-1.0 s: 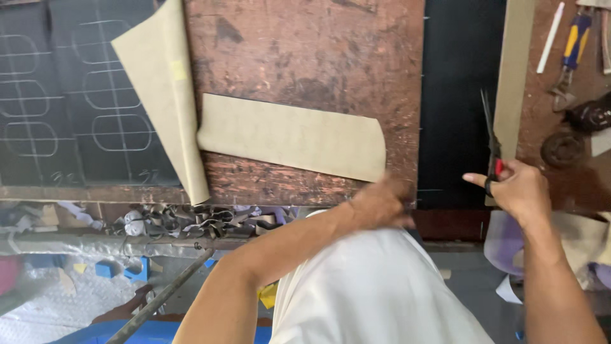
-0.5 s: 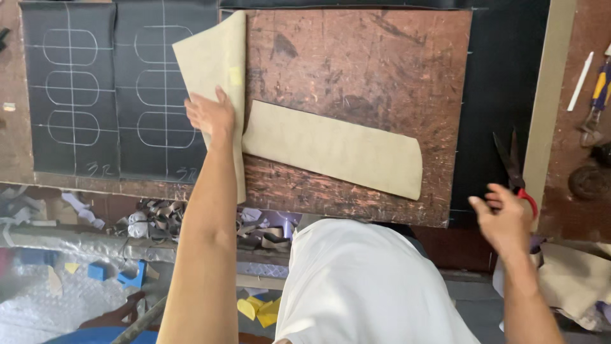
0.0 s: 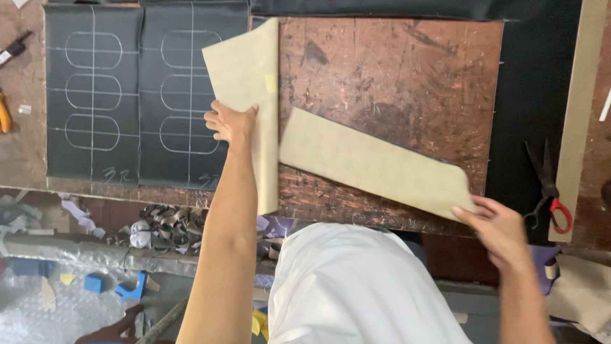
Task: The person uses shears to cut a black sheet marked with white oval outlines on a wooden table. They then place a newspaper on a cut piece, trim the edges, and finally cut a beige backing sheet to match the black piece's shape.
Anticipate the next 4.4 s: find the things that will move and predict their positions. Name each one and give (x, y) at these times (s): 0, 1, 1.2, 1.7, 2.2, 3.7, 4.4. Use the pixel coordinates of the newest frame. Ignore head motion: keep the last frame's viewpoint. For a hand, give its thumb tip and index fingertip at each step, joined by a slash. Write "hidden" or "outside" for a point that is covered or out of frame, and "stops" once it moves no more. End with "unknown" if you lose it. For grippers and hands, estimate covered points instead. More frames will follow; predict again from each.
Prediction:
beige sheet with one curved end: (376, 164) (506, 176) (432, 115) (343, 137) (339, 143) (341, 138) (344, 137)
black oval-marked sheet with beige back: (248, 103) (348, 135) (277, 113) (428, 86) stops
left hand: (257, 106)/(218, 101) (337, 177)/(348, 131) (318, 158)/(319, 137) (256, 149)/(261, 151) (254, 163)/(251, 158) (255, 155)/(251, 155) (255, 153)/(250, 154)
right hand: (459, 212)/(472, 198) (532, 182)/(557, 156) (539, 138)/(561, 112) (429, 153)/(444, 133) (434, 137)/(444, 123) (424, 170)/(441, 167) (423, 168)/(441, 163)

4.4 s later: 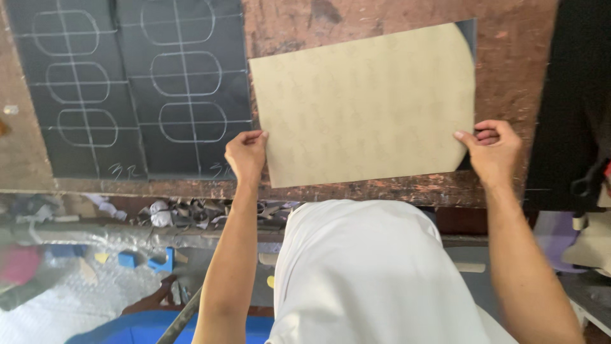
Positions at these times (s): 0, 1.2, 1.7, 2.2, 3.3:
red and black handled shears: (600, 172) (600, 172) (600, 172) (531, 196) (426, 209)
left hand: (264, 132)/(260, 133) (352, 134)/(354, 114) (457, 128)/(471, 98) (443, 140)/(473, 126) (456, 158)/(456, 132)
right hand: (455, 132)/(476, 125) (557, 177)/(576, 171) (570, 194)/(603, 180) (483, 239)/(491, 216) (389, 227)/(396, 224)

